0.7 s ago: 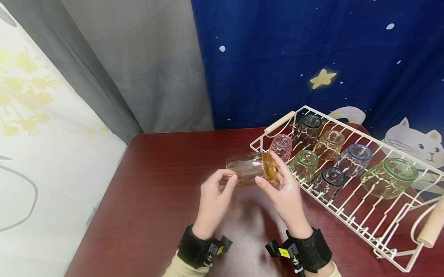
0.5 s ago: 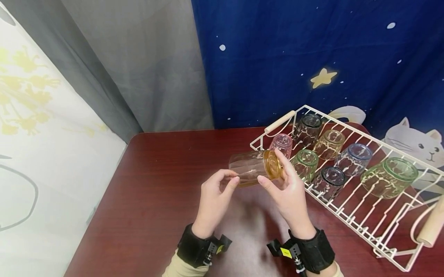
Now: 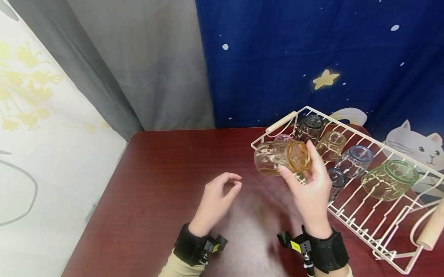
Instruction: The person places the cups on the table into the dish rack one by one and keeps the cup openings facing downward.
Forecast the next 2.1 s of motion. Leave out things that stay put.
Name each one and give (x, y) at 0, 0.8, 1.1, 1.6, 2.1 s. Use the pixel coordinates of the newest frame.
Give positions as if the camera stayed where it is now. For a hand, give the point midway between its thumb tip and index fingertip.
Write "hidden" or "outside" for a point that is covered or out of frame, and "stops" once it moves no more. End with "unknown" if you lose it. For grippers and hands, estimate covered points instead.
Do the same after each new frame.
large amber glass cup: (282, 158) (371, 167) (384, 181) (373, 198) (365, 202)
left hand: (245, 182) (221, 181) (218, 180) (220, 185) (222, 187)
right hand: (300, 154) (386, 162) (395, 172) (387, 188) (381, 193)

